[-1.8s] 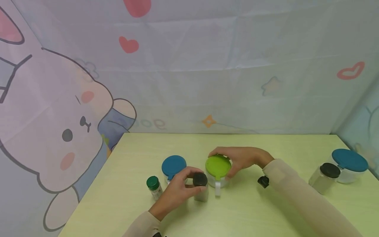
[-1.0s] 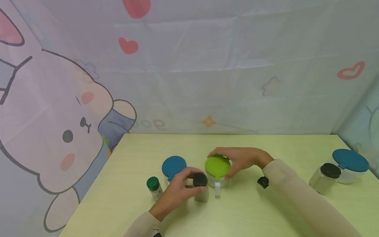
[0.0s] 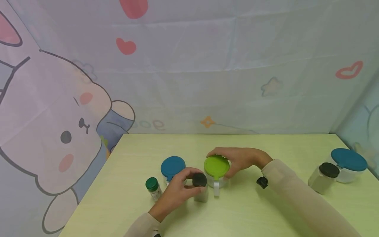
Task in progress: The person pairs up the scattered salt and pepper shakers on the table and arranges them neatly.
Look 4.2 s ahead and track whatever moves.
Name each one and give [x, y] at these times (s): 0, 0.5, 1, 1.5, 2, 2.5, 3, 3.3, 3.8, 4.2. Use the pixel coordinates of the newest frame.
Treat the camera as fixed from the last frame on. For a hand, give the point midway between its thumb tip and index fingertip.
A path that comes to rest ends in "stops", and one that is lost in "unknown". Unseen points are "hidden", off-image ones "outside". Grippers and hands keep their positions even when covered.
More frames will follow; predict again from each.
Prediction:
left hand: [202, 176] [201, 175] [202, 175] [202, 176] [201, 170] [201, 157] [206, 152] [211, 151] [219, 151] [227, 152]
right hand: [213, 164] [213, 163] [213, 164] [213, 163] [214, 160] [218, 152] [226, 148] [231, 148] [243, 150] [251, 151]

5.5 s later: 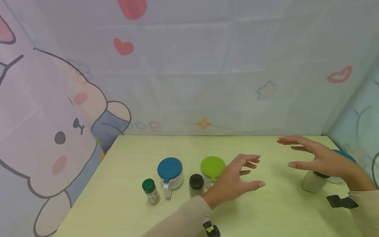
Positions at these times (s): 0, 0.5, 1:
left hand: [257, 167] [266, 172] [271, 173]
right hand: [278, 150] [288, 147] [302, 146]

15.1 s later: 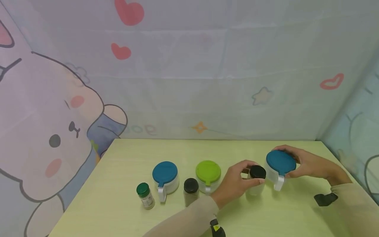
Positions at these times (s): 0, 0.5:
seasoning pot with blue lid: [280, 168] [270, 170]
right hand: [272, 159] [262, 161]

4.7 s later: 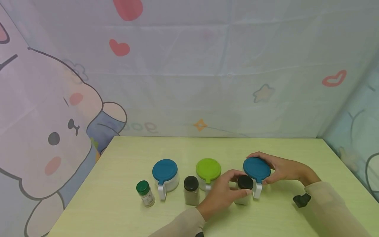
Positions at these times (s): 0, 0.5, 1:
left hand: [244, 179] [244, 178] [243, 171]

